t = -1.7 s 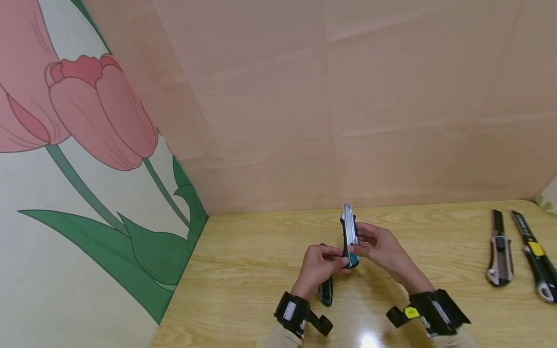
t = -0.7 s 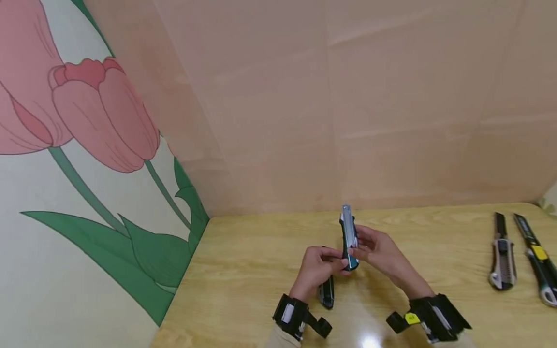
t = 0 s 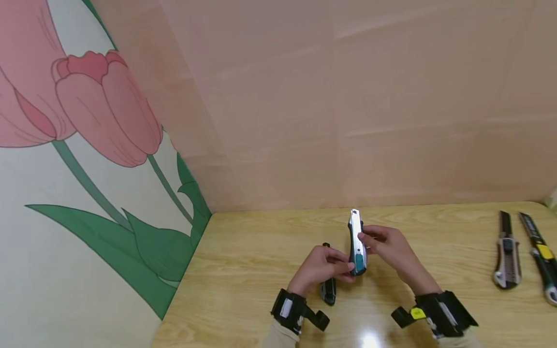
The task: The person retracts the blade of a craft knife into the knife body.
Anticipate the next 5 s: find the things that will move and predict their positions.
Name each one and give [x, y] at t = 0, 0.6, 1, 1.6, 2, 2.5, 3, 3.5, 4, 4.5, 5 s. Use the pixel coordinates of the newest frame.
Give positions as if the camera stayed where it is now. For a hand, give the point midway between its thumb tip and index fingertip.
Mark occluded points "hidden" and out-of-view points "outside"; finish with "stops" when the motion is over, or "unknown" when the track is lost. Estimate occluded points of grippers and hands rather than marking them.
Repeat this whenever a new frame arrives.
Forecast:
silver and teal craft knife: [358, 244] [359, 256] [356, 262] [352, 272] stops
silver and black ribbed craft knife: [508, 257] [508, 257] [508, 257] [508, 257] [508, 257] [508, 257] [508, 257] [508, 257] [508, 257] [508, 257] [501, 242]
left hand: [368, 265] [371, 277] [361, 264] [349, 250] [347, 247] [348, 247] [348, 245] [351, 248] [354, 250] [357, 251] [366, 255]
right hand: [373, 231] [373, 236] [371, 243] [366, 254] [365, 257] [366, 257] [382, 250] [436, 239] [481, 239] [516, 249] [527, 260]

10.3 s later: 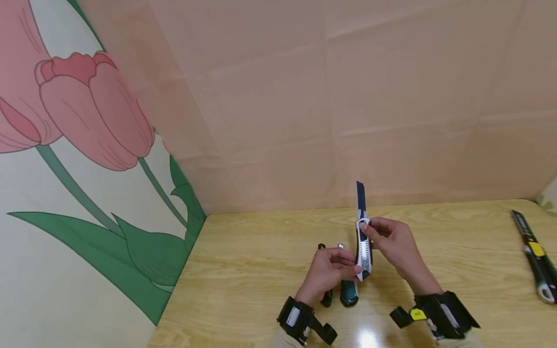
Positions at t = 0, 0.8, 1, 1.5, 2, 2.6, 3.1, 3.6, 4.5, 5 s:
right hand: [376, 223] [375, 225] [374, 226] [373, 227] [372, 228] [371, 227] [371, 228] [369, 227] [368, 231] [367, 231]

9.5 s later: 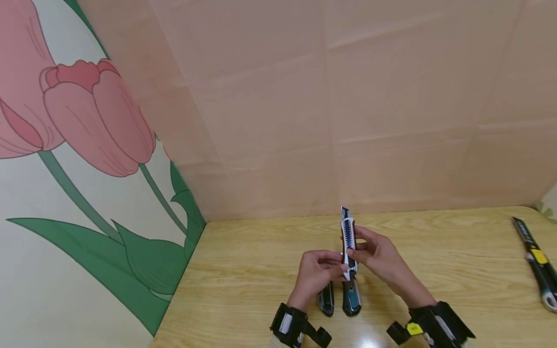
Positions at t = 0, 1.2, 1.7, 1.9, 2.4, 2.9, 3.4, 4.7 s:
silver and black ribbed craft knife: [349, 246] [346, 245] [346, 246] [347, 246] [355, 251] [365, 263] [366, 276] [362, 273]
left hand: [360, 262] [358, 260] [359, 261] [359, 262] [367, 270] [375, 281] [366, 271] [372, 272]
right hand: [361, 237] [359, 239] [359, 240] [360, 240] [366, 241] [379, 248] [378, 261] [375, 259]

